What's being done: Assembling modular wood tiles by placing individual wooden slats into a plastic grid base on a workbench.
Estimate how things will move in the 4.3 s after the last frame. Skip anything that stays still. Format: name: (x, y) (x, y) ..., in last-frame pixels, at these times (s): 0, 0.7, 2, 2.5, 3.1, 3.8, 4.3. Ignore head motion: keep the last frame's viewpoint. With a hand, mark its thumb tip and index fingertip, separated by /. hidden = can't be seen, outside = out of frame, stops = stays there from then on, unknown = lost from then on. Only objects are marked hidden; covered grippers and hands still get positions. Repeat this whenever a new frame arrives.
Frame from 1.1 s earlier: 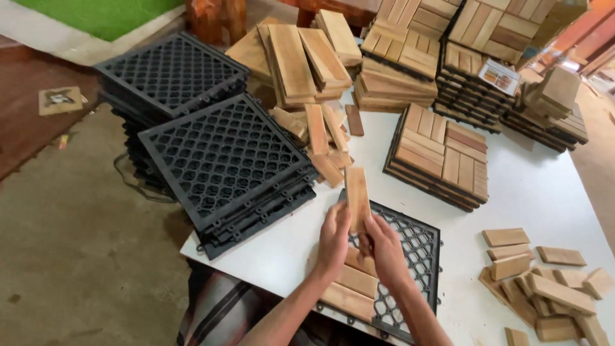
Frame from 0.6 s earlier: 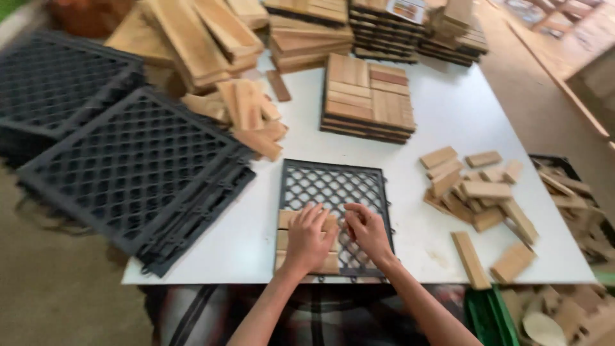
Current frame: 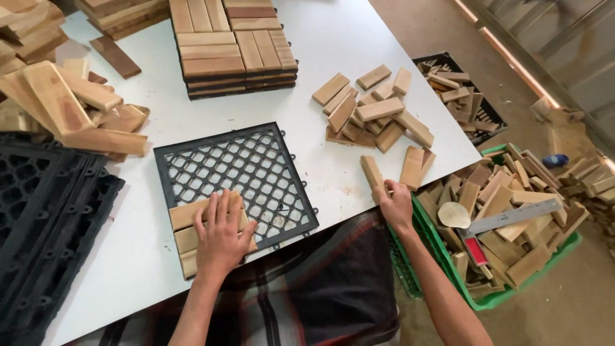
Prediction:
long pale wooden slat: (375, 177) (307, 213) (290, 246) (258, 237) (40, 96) stops
short tan wooden slat: (412, 167) (412, 167) (412, 167) (412, 167) hidden hidden (390, 166)
left hand: (257, 222)/(240, 199) (258, 224)/(243, 202) (280, 255)/(283, 242) (255, 239)/(255, 238) (75, 147)/(85, 152) (253, 219)/(243, 198) (253, 217)/(243, 198)
right hand: (376, 188)/(384, 181) (330, 210)/(320, 208) (321, 240)/(321, 230) (275, 246)/(269, 253) (104, 144)/(111, 151) (383, 160)/(404, 148) (383, 179)/(398, 160)

